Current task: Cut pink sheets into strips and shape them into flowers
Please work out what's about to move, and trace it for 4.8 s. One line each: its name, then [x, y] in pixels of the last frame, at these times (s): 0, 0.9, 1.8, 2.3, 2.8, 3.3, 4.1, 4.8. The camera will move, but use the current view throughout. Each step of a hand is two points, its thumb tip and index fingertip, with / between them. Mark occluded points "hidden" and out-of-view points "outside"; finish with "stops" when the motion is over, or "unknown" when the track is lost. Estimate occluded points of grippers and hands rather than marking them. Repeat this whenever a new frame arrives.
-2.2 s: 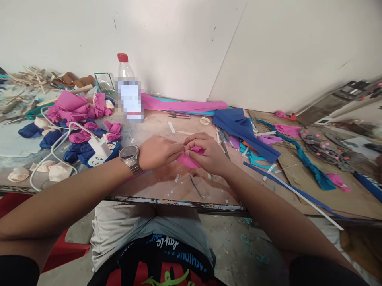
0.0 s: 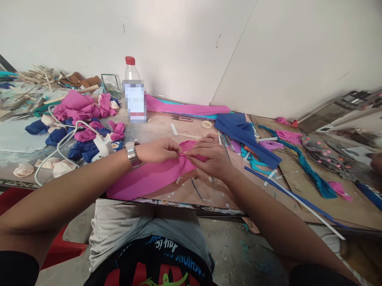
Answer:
pink paper strip: [173, 168] [178, 166] [183, 162] [186, 164] [183, 166] [179, 166] stops
right hand: [187, 156]/[184, 156] [187, 154]/[187, 156] [188, 155]/[190, 157] [191, 157]/[190, 160] [189, 156]/[191, 160] [187, 156]/[187, 158] [186, 156]/[184, 155] [186, 154]/[188, 156]

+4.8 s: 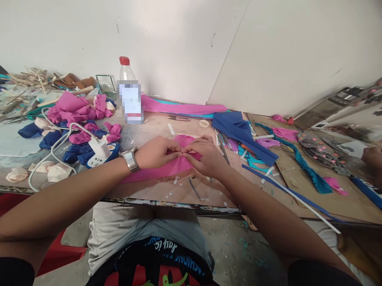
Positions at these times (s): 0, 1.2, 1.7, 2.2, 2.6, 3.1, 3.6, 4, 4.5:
left hand: [182, 154]/[180, 158] [183, 158]/[183, 160] [181, 157]/[178, 161] [181, 160]/[171, 164] [181, 159]/[180, 164] [182, 156]/[183, 161] stops

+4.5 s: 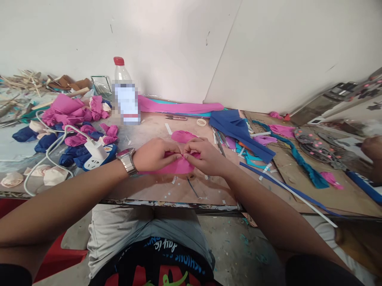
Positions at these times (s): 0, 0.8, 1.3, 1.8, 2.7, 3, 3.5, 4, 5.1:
left hand: [181, 156]/[180, 159] [180, 157]/[170, 162] [174, 157]/[179, 162] [181, 153]/[176, 160] [179, 152]/[178, 155] [179, 153]/[178, 154] [181, 154]/[181, 154] [180, 154]/[180, 154] [180, 156]/[171, 162]
right hand: [185, 155]/[187, 159] [182, 156]/[181, 157] [181, 156]/[179, 157] [182, 154]/[180, 156] [182, 152]/[181, 153] [183, 153]/[183, 155] [186, 153]/[186, 158] [186, 152]/[186, 156] [183, 154]/[181, 155]

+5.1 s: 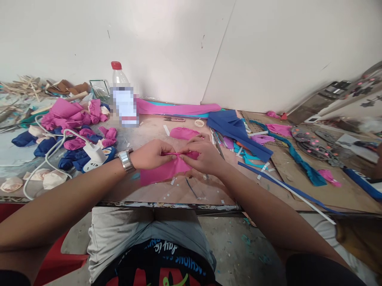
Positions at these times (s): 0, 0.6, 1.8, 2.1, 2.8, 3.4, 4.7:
left hand: [178, 157]/[169, 163] [178, 155]/[172, 162] [177, 154]/[178, 154] [177, 154]/[176, 153] [173, 157]/[170, 161] [176, 157]/[171, 163] [178, 153]/[176, 158]
right hand: [181, 155]/[179, 155] [179, 156]/[178, 157] [183, 153]/[182, 157] [181, 153]/[181, 155] [185, 153]/[187, 156] [179, 157]/[180, 158] [180, 154]/[180, 156]

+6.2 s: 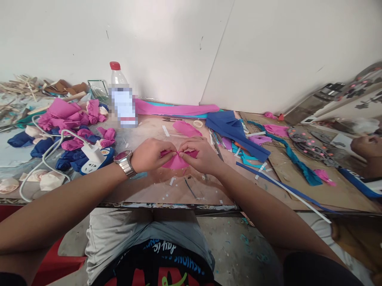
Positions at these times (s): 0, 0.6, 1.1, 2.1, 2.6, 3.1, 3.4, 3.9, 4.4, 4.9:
left hand: [174, 154]/[174, 155] [174, 156]/[170, 160] [175, 156]/[172, 162] [176, 157]/[169, 163] [174, 154]/[169, 161] [166, 147]/[164, 154] [163, 150]/[163, 154] [175, 158]/[167, 161] [170, 160]/[170, 166] [176, 155]/[169, 162]

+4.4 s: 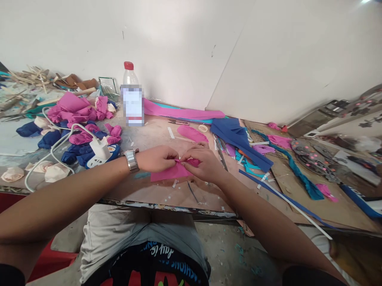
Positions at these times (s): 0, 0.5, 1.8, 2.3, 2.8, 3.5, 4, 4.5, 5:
left hand: [175, 163]/[174, 168] [182, 158]/[174, 164] [182, 155]/[180, 156] [183, 156]/[182, 155] [180, 156]/[182, 156] [181, 155]/[180, 155] [182, 157]/[179, 161] [181, 159]/[180, 165] [186, 156]/[174, 165]
right hand: [182, 162]/[182, 163] [183, 159]/[182, 161] [185, 154]/[184, 154] [186, 156]/[187, 159] [186, 156]/[186, 160] [187, 156]/[188, 160] [186, 160]/[185, 159] [186, 158]/[183, 158] [186, 159]/[184, 163]

